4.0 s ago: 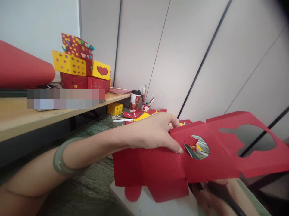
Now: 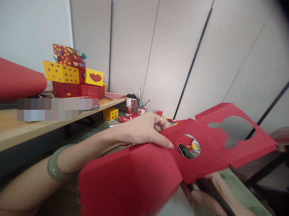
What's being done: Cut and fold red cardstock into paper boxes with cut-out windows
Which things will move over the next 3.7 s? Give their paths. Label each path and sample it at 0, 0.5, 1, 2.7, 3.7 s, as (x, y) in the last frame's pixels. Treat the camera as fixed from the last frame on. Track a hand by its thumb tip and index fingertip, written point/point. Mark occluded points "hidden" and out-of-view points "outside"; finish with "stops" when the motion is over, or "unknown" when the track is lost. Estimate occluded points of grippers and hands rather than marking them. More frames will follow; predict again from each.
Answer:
red cardstock box template: (172, 165) (178, 168) (175, 164) stops
black-handled scissors: (205, 189) (208, 190) (210, 190) (212, 189) (214, 188)
left hand: (176, 149)/(166, 142) (181, 154)/(171, 148) (179, 149)/(165, 142) (179, 147)/(168, 142) (182, 147)/(179, 143)

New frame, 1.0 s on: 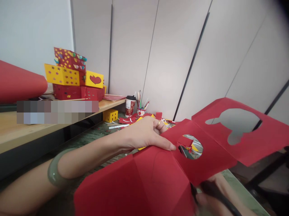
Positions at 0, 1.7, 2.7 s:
left hand: (177, 150)/(164, 143) (177, 148)/(166, 143) (180, 149)/(177, 144)
right hand: (190, 194)/(180, 185) (184, 186)/(181, 192) (186, 186)/(177, 188)

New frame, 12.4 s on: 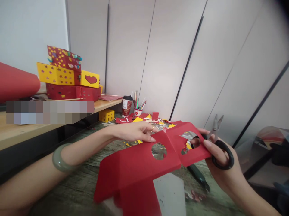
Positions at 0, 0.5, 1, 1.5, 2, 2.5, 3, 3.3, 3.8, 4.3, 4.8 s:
red cardstock box template: (147, 162) (135, 170) (133, 175) (132, 175) (131, 170) (133, 146) (135, 135) (138, 133) (136, 147) (141, 169) (140, 170)
black-handled scissors: (219, 146) (196, 142) (181, 159) (181, 162) (178, 166) stops
dark green utility knife: (198, 176) (198, 176) (198, 176) (198, 176) (198, 176) (198, 176) (198, 176) (198, 176) (198, 176) (192, 164) (188, 150)
white cutting board: (167, 195) (167, 195) (167, 195) (167, 195) (167, 195) (140, 196) (135, 178) (114, 159) stops
left hand: (157, 141)/(161, 143) (145, 153)/(142, 150) (135, 160)/(133, 153) (133, 161)/(132, 152) (132, 154)/(131, 147) (130, 135)/(128, 129) (132, 124)/(127, 119) (137, 121)/(132, 118) (127, 146)/(126, 144) (124, 168)/(127, 165) (117, 189)/(131, 169)
right hand: (202, 140)/(198, 133) (186, 142)/(187, 133) (182, 163)/(177, 154) (184, 162)/(182, 157) (180, 163)/(174, 162) outside/(150, 179) (157, 204)/(155, 163) (163, 168)/(160, 156) (178, 148)/(175, 150) (186, 154)/(196, 160) (191, 144)/(194, 150)

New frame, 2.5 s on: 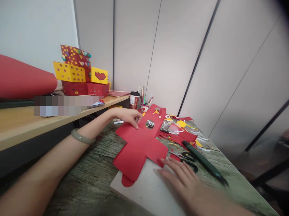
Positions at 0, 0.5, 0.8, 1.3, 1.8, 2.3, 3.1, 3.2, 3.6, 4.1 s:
red cardstock box template: (141, 140) (143, 130) (146, 128) (144, 142) (149, 162) (148, 162) (149, 166) (149, 165) (149, 163) (140, 160)
dark green utility knife: (204, 162) (204, 162) (204, 162) (204, 162) (202, 161) (200, 146) (154, 130) (154, 131) (154, 130) (135, 121)
white cutting board: (149, 186) (143, 170) (123, 151) stops
left hand: (138, 130)/(136, 124) (140, 119)/(135, 115) (144, 116)/(140, 113) (135, 140)/(134, 138) (133, 160)/(135, 157) (128, 178)/(140, 162) (136, 186)/(144, 173) (136, 187)/(144, 173) (139, 186)/(146, 174) (126, 163)/(131, 166)
right hand: (176, 213)/(158, 172) (165, 195)/(162, 157) (171, 162)/(167, 151) (187, 144)/(183, 146) (196, 151)/(206, 158) (201, 140)/(204, 148) (167, 140)/(166, 137) (166, 141)/(165, 138) (162, 143)/(162, 143) (151, 139)/(150, 138)

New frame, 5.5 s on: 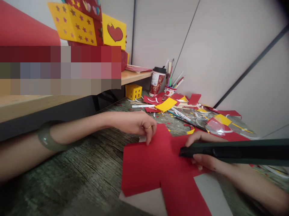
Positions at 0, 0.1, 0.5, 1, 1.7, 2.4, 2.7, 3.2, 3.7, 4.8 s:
red cardstock box template: (169, 165) (169, 166) (170, 169) (168, 178) stops
dark green utility knife: (237, 152) (233, 156) (236, 154) (227, 165) (219, 162) (219, 162) (218, 163) (217, 164) (216, 166) (219, 170)
left hand: (149, 135)/(151, 147) (151, 136)/(154, 148) (173, 170)/(174, 133) (165, 182)/(183, 155) (162, 182)/(182, 154) stops
right hand: (190, 153)/(188, 149) (187, 159)/(186, 155) (194, 150)/(191, 149) (188, 163)/(186, 160) (186, 161)/(181, 160) (186, 164)/(179, 166) (187, 166)/(183, 169) (190, 167)/(186, 170) (189, 166)/(186, 169) (193, 171)/(191, 172)

